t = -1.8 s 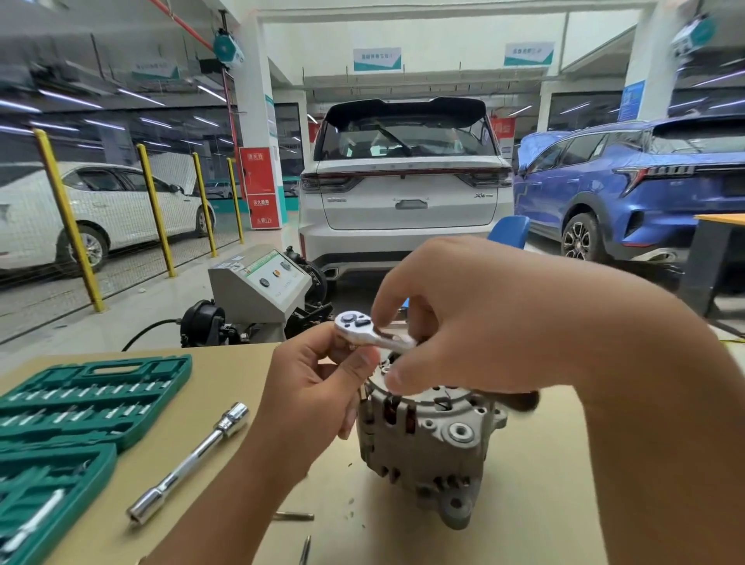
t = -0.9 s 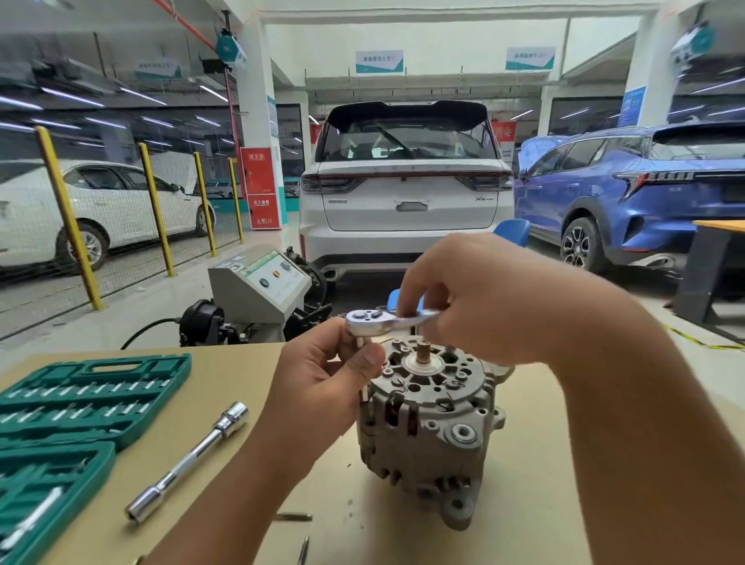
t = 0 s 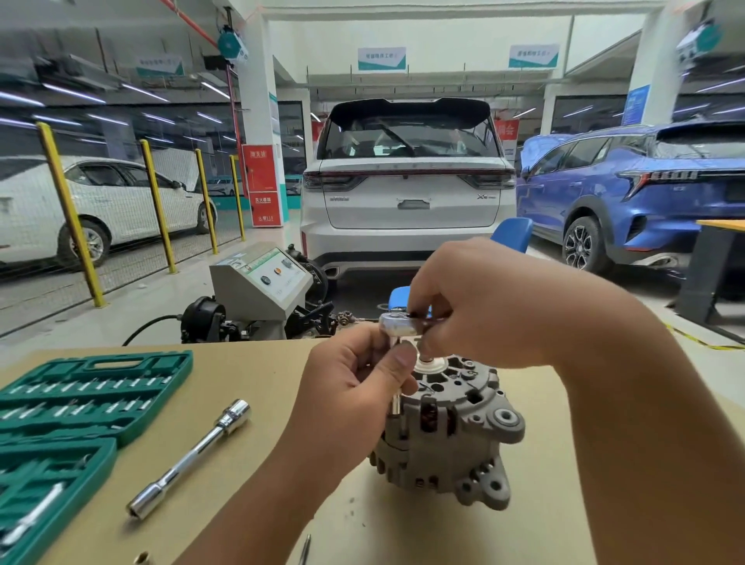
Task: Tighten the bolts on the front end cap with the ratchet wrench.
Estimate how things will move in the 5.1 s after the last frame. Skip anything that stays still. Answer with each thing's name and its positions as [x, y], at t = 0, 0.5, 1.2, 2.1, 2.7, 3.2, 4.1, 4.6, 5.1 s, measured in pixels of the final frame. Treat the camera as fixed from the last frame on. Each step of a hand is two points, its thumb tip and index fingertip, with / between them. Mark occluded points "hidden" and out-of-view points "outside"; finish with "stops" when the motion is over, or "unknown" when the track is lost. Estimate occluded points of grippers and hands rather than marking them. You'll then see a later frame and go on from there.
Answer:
ratchet wrench with socket extension: [414, 326] [418, 340] [414, 337] [415, 337] [421, 306] [411, 320] [409, 337] [408, 333] [414, 334]
left hand: [407, 351]/[417, 357] [418, 369]/[420, 367] [413, 361]/[425, 362] [407, 364]/[417, 373] [406, 409]/[391, 407] [400, 415]/[407, 409] [413, 381]/[407, 375] [410, 368]/[405, 373] [423, 374]/[415, 368]
right hand: [423, 334]/[419, 335] [411, 360]/[408, 343] [413, 351]/[394, 337] [417, 358]/[364, 312] [407, 334]/[400, 304] [401, 347]/[389, 316] [399, 359]/[375, 328] [400, 353]/[388, 336] [404, 347]/[400, 334]

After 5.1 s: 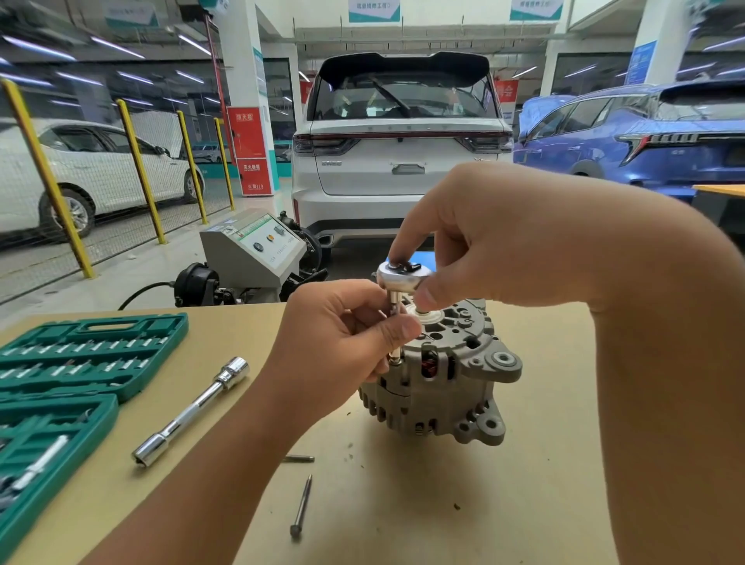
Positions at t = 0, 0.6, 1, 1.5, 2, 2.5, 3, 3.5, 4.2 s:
left hand: [421, 319]/[413, 314] [431, 327]/[415, 333] [419, 325]/[418, 312] [412, 322]/[420, 316] [413, 309]/[418, 322] [404, 318]/[408, 318] [405, 318]/[407, 317] [389, 311]/[396, 313] [382, 312]/[388, 314]
right hand: [402, 293]/[398, 274] [433, 270]/[372, 269] [406, 306]/[364, 264] [410, 311]/[369, 257] [427, 304]/[376, 247] [417, 300]/[374, 246] [419, 309]/[372, 246] [440, 309]/[426, 290] [430, 283]/[379, 233]

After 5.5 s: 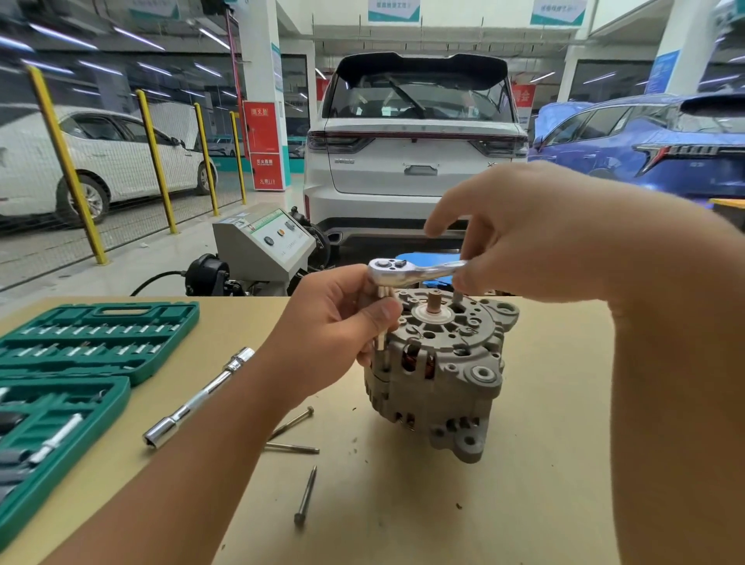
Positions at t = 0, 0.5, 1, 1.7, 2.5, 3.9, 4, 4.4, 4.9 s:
ratchet wrench with socket extension: [426, 273] [411, 280] [390, 273] [380, 275] [426, 190] [529, 212] [533, 208] [535, 204] [525, 203]
gray metal alternator: [433, 368] [433, 368] [430, 372] [429, 370] [432, 363] [463, 376] [462, 375] [455, 371] [442, 368]
long steel bolt: [291, 424] [291, 424] [283, 429] [283, 429] [343, 361] [457, 330] [457, 330] [442, 328] [403, 302]
left hand: [396, 304]/[402, 300] [399, 312]/[400, 308] [305, 414]/[287, 406] [292, 421]/[303, 400] [338, 363]/[362, 355] [444, 328]/[452, 305] [439, 325]/[452, 303] [423, 329]/[444, 303] [401, 304]/[393, 281]
right hand: [442, 279]/[404, 232] [401, 290]/[352, 259] [379, 288]/[345, 252] [366, 292]/[327, 256] [411, 205]/[393, 161] [519, 141]/[510, 155] [523, 137]/[516, 151] [526, 130]/[518, 146] [513, 130]/[509, 142]

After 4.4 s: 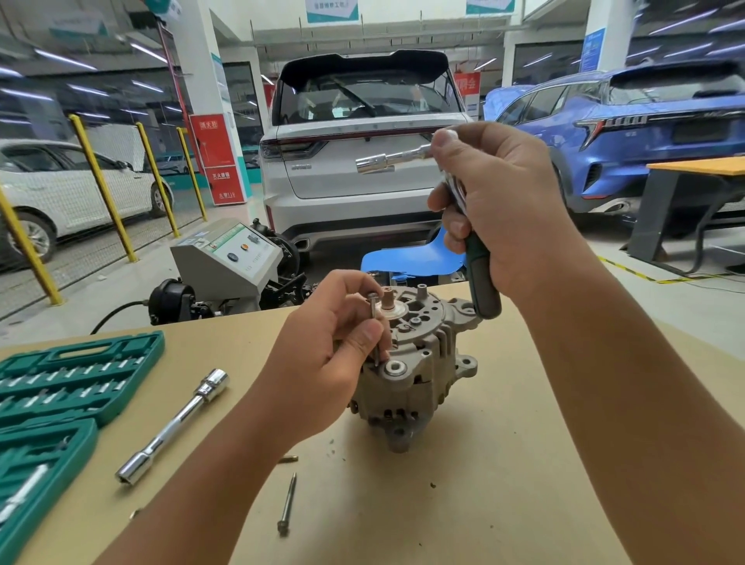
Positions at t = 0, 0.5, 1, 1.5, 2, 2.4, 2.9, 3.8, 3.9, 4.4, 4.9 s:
ratchet wrench with socket extension: [459, 198] [449, 199] [444, 204] [432, 207] [424, 202] [385, 180] [369, 197] [376, 198] [376, 200] [396, 237] [386, 257]
long steel bolt: [376, 326] [339, 307] [370, 327] [379, 330] [381, 334] [381, 342] [382, 340] hidden hidden hidden hidden
left hand: [374, 326]/[388, 300] [350, 307]/[339, 286] [378, 323]/[377, 295] [388, 339]/[386, 311] [391, 346]/[389, 324] [392, 348]/[387, 331] [386, 344]/[381, 336] [383, 335]/[390, 322] [391, 339]/[385, 333] [379, 339]/[385, 330] [383, 342]/[384, 330]
right hand: [439, 132]/[435, 147] [427, 133]/[426, 145] [418, 138]/[417, 147] [409, 145]/[407, 150] [406, 128]/[437, 170] [383, 136]/[428, 181] [371, 151]/[414, 210] [369, 159]/[432, 198] [368, 162]/[434, 199] [378, 249]/[415, 231] [369, 271]/[391, 252]

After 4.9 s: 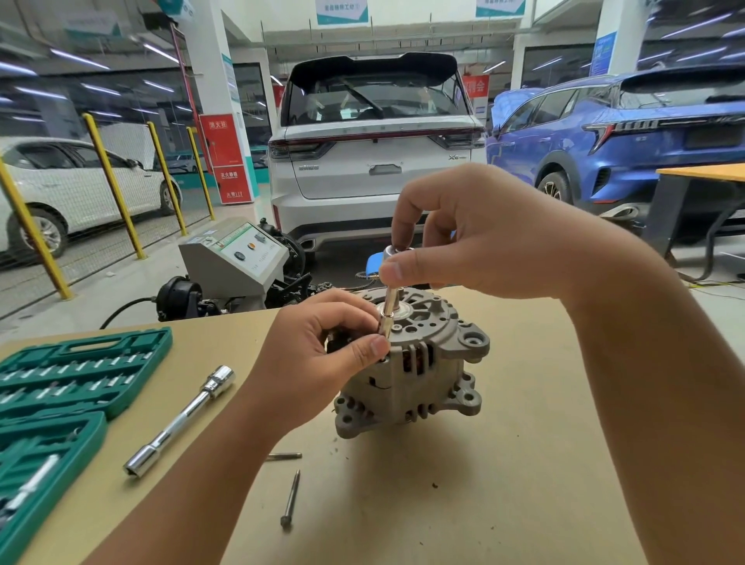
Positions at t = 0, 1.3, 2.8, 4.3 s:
ratchet wrench with socket extension: [392, 259] [381, 256] [373, 267] [440, 253]
gray metal alternator: [406, 361] [406, 361] [406, 361] [391, 385]
left hand: [387, 343]/[389, 330] [391, 337]/[389, 333] [384, 323]/[391, 308] [376, 303]/[382, 310]
right hand: [375, 272]/[397, 253] [348, 264]/[373, 251] [342, 290]/[317, 255] [391, 203]/[327, 239]

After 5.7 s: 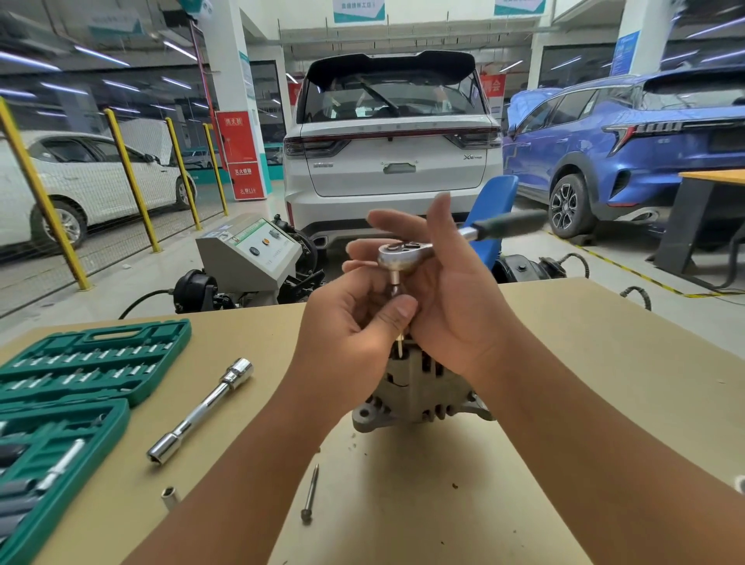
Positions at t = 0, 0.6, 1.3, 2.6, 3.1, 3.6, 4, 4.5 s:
ratchet wrench with socket extension: [463, 235] [455, 256] [456, 255] [455, 231] [441, 226] [461, 240] [443, 228] [457, 232]
left hand: [410, 298]/[420, 275] [419, 294]/[419, 274] [416, 295]/[423, 269] [418, 293]/[423, 273] [409, 289]/[428, 277] [423, 292]/[433, 267] [417, 288]/[425, 281] [415, 293]/[425, 283]
right hand: [430, 202]/[366, 223] [390, 237]/[359, 224] [381, 242]/[353, 225] [416, 214]/[373, 212] [415, 226]/[389, 218] [374, 273]/[358, 238] [413, 219]/[377, 217] [407, 227]/[374, 213]

